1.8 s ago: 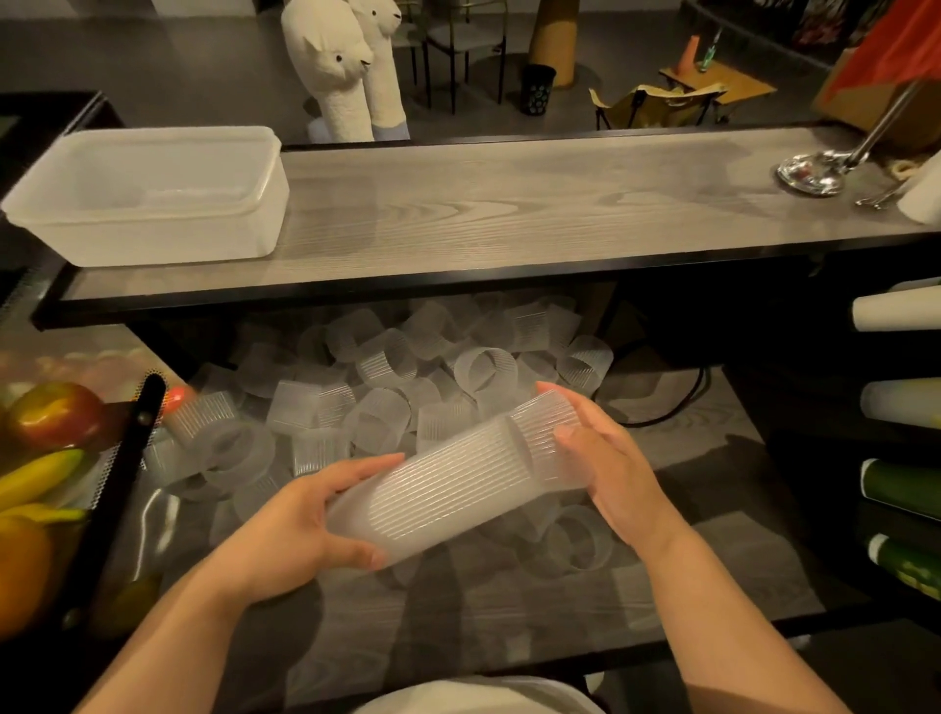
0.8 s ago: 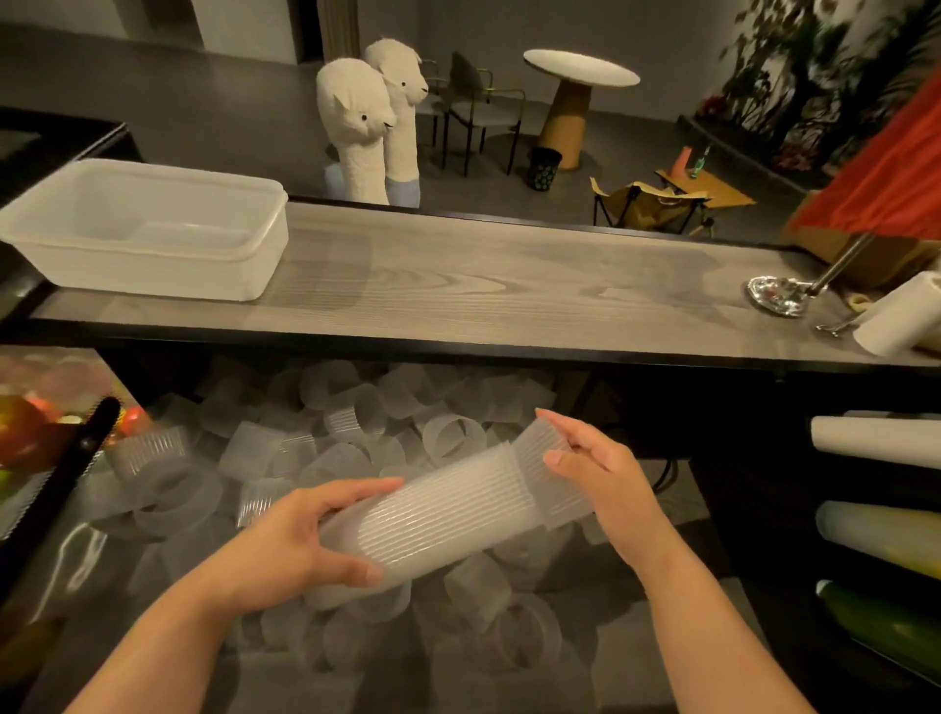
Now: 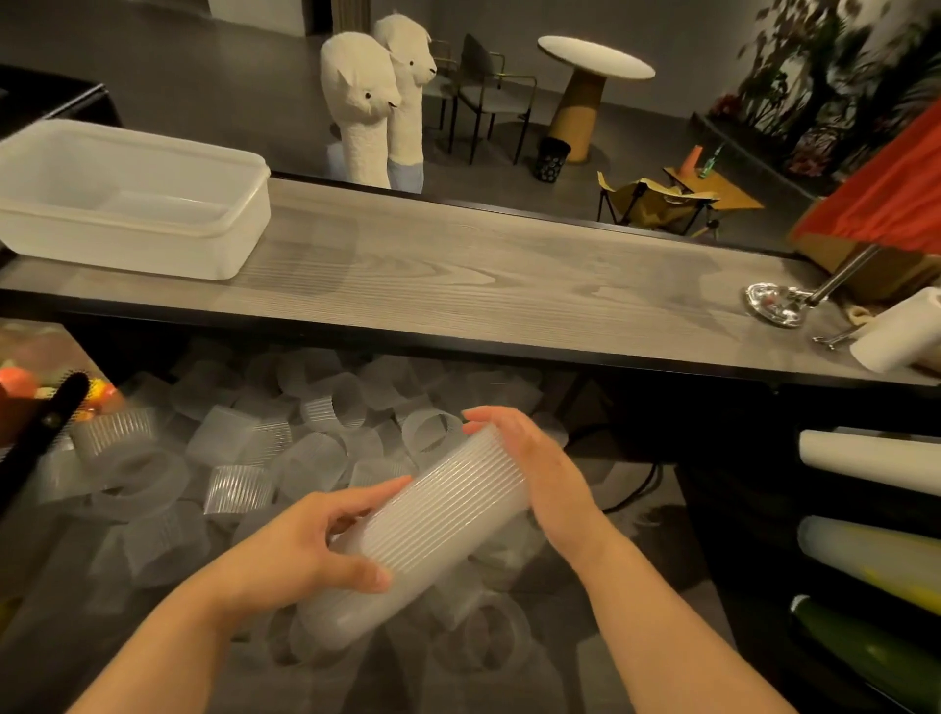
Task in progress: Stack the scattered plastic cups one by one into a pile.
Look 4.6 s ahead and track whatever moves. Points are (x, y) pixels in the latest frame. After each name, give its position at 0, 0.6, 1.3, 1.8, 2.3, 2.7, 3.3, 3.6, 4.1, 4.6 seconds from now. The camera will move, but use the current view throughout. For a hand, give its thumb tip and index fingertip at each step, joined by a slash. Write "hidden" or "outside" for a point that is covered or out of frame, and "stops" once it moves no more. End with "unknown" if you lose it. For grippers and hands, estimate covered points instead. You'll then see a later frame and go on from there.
stack of ribbed plastic cups: (419, 533) (357, 470) (408, 496) (427, 521) (419, 539) (322, 517) (360, 524) (335, 514) (345, 501) (357, 512)
clear ribbed plastic cup: (548, 431) (538, 440) (552, 447) (539, 484) (476, 512) hidden hidden hidden hidden hidden
clear ribbed plastic cup: (493, 635) (493, 635) (493, 635) (493, 635) (493, 635) (493, 638) (480, 511) (447, 505) (446, 480) (413, 495)
left hand: (398, 587)/(424, 476) (367, 531)/(348, 410) (387, 575)/(402, 432) (387, 600)/(433, 445) (377, 619)/(417, 460) (285, 606)/(323, 451) (307, 608)/(368, 453) (284, 590)/(349, 443) (289, 574)/(360, 439) (294, 577)/(362, 444)
right hand: (498, 422)/(460, 419) (533, 452)/(558, 430) (538, 433)/(531, 419) (528, 469)/(519, 438) (471, 504)/(462, 453) (516, 618)/(519, 610) (473, 512)/(450, 508) (425, 500)/(426, 478) (414, 484)/(414, 444) (440, 466)/(437, 434)

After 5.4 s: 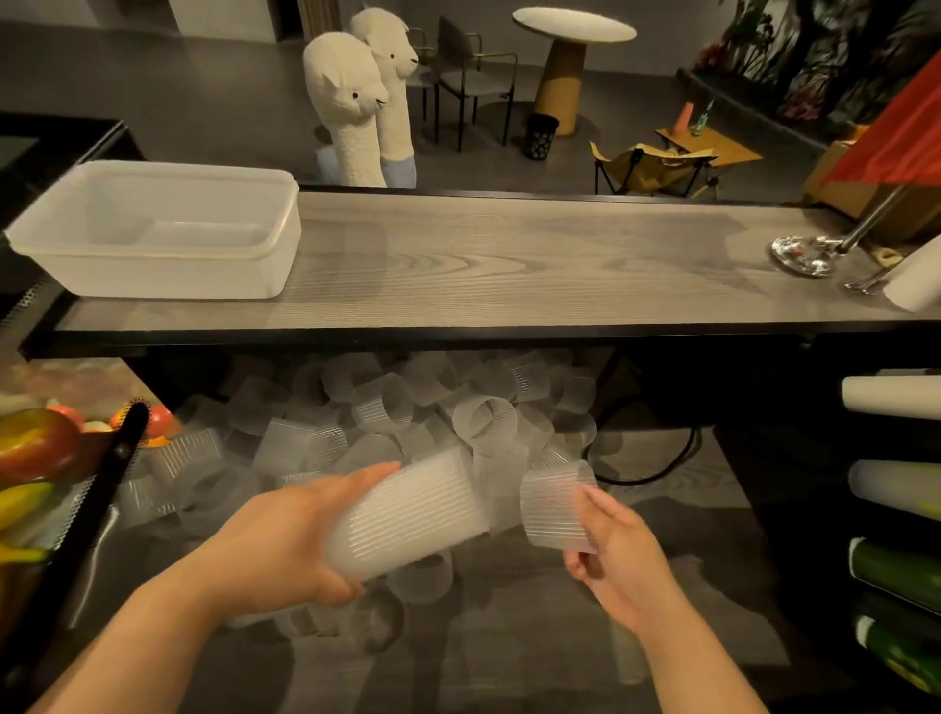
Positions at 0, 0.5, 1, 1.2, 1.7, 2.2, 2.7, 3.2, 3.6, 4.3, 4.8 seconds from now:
stack of ribbed plastic cups: (407, 515) (473, 532) (463, 505) (478, 506) (486, 514) (437, 526) (400, 529) (330, 475) (308, 473) (285, 492) (289, 485)
clear ribbed plastic cup: (559, 508) (524, 509) hidden hidden hidden hidden hidden hidden hidden hidden hidden
clear ribbed plastic cup: (561, 516) (561, 516) (561, 516) (551, 515) (543, 529) (575, 481) (496, 460) hidden hidden hidden hidden
clear ribbed plastic cup: (484, 421) (484, 421) (484, 421) (484, 421) (484, 421) (484, 421) (481, 422) (478, 424) (468, 404) (421, 409) (367, 439)
left hand: (365, 589)/(403, 452) (428, 608)/(468, 472) (433, 587)/(446, 448) (450, 587)/(462, 457) (468, 595)/(468, 461) (412, 613)/(417, 465) (366, 631)/(388, 471) (313, 572)/(307, 429) (290, 560)/(269, 416) (255, 587)/(264, 456) (251, 586)/(262, 455)
right hand: (569, 494)/(547, 489) (510, 500)/(488, 493) (569, 520)/(587, 509) (569, 508)/(583, 500) (538, 550)/(551, 489) (582, 480)/(593, 450) (504, 427)/(475, 392) (483, 436)/(469, 425) (485, 401)/(479, 393) (390, 414)/(397, 381) (364, 434)/(342, 395)

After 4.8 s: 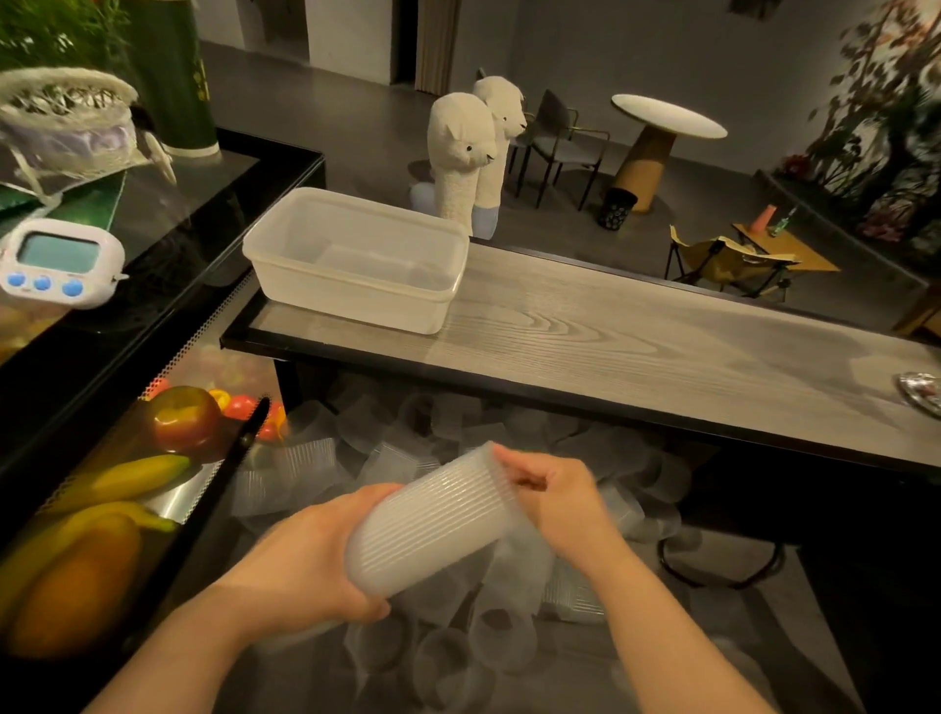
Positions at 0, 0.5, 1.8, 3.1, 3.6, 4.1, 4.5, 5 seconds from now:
stack of ribbed plastic cups: (432, 521) (401, 479) (549, 527) (493, 559) (503, 552) (483, 530) (516, 537) (581, 536)
clear ribbed plastic cup: hidden hidden hidden (603, 504) (566, 517) hidden hidden hidden
clear ribbed plastic cup: hidden hidden hidden hidden hidden (603, 548) (641, 507) (656, 508)
left hand: (392, 616)/(415, 486) (371, 571)/(375, 453) (497, 612)/(516, 492) (447, 647)/(471, 508) (449, 655)/(475, 509) (435, 629)/(457, 497) (462, 621)/(491, 494) (510, 618)/(549, 494)
right hand: (500, 485)/(489, 443) (488, 464)/(479, 449) (637, 513)/(622, 467) (603, 453)/(577, 432) (561, 449)/(520, 444) (583, 560)/(605, 553) (646, 519)/(640, 514) (692, 488)/(659, 442)

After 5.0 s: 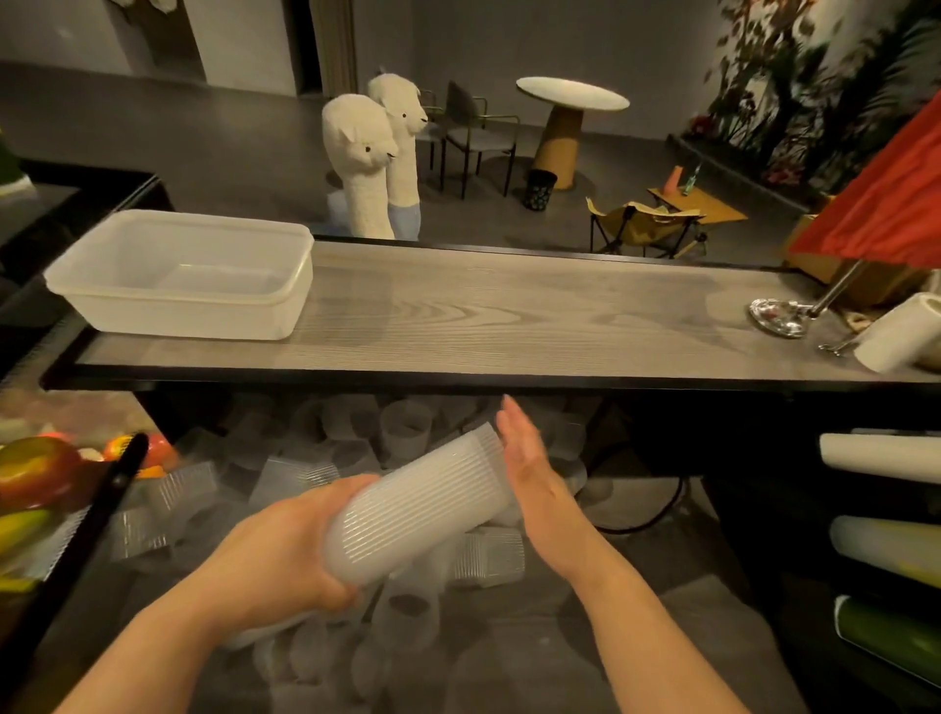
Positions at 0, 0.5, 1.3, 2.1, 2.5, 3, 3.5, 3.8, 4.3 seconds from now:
stack of ribbed plastic cups: (418, 506) (336, 484) (305, 505) (286, 482) (266, 498) (311, 509) (358, 513) (348, 534) (343, 580)
clear ribbed plastic cup: hidden (421, 549) (402, 440) (359, 420) (375, 424) (445, 438) (481, 464) (486, 495) (491, 541)
left hand: (356, 599)/(392, 473) (299, 591)/(304, 464) (249, 603)/(275, 473) (226, 586)/(265, 447) (202, 613)/(237, 464) (243, 618)/(281, 464) (307, 617)/(310, 464) (289, 638)/(299, 473) (271, 678)/(297, 520)
right hand: (504, 440)/(493, 403) (402, 585)/(421, 507) (438, 433)/(423, 406) (363, 425)/(350, 403) (360, 413)/(411, 360) (396, 453)/(403, 351) (398, 423)/(384, 357) (396, 474)/(369, 419) (450, 583)/(343, 492)

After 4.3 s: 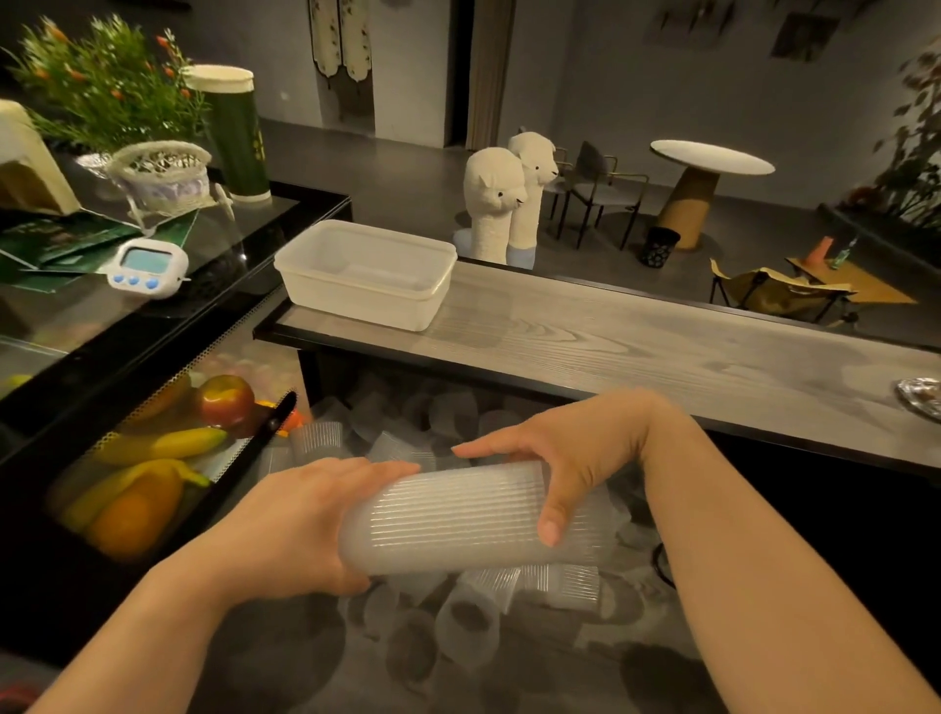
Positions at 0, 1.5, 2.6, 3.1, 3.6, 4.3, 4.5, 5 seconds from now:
stack of ribbed plastic cups: (448, 518) (424, 480) (479, 512) (461, 507) (457, 522) (431, 529) (411, 503) (376, 503)
clear ribbed plastic cup: (579, 521) (581, 432) (581, 484) hidden hidden hidden hidden hidden
clear ribbed plastic cup: (573, 586) (573, 586) (573, 586) (576, 640) (603, 496) (513, 505) hidden hidden
left hand: (381, 579)/(422, 460) (380, 576)/(383, 458) (416, 593)/(445, 472) (403, 588)/(424, 472) (391, 598)/(421, 475) (362, 612)/(398, 491) (346, 589)/(377, 472) (306, 579)/(340, 464)
right hand: (539, 542)/(457, 452) (605, 419)/(585, 400) (559, 476)/(526, 468) (551, 639)/(581, 602) (610, 490)/(590, 479) (517, 500)/(505, 488) (530, 462)/(518, 459) (518, 539)/(540, 545)

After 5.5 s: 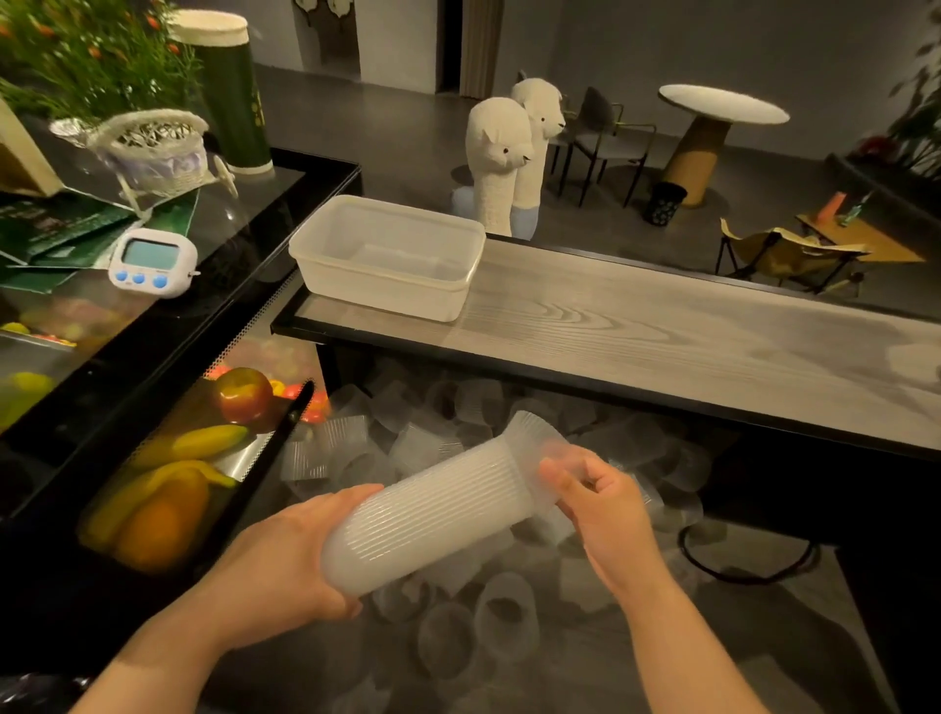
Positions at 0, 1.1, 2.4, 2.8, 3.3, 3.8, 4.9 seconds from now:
stack of ribbed plastic cups: (429, 518) (446, 529) (453, 523) (460, 522) (462, 521) (426, 503) (445, 535)
clear ribbed plastic cup: (506, 615) (506, 615) (550, 618) (612, 464) (555, 483) hidden hidden
clear ribbed plastic cup: (447, 639) (447, 639) (447, 639) (447, 639) (447, 639) (446, 639) (532, 500)
left hand: (368, 616)/(389, 487) (411, 635)/(391, 506) (404, 623)/(383, 481) (406, 624)/(405, 512) (396, 629)/(395, 512) (372, 610)/(360, 503) (368, 633)/(379, 516)
right hand: (546, 463)/(539, 488) (603, 496)/(611, 474) (571, 595)/(574, 598) (586, 462)/(576, 448) (535, 481)/(523, 460) (464, 634)/(467, 616) (529, 495)/(514, 475)

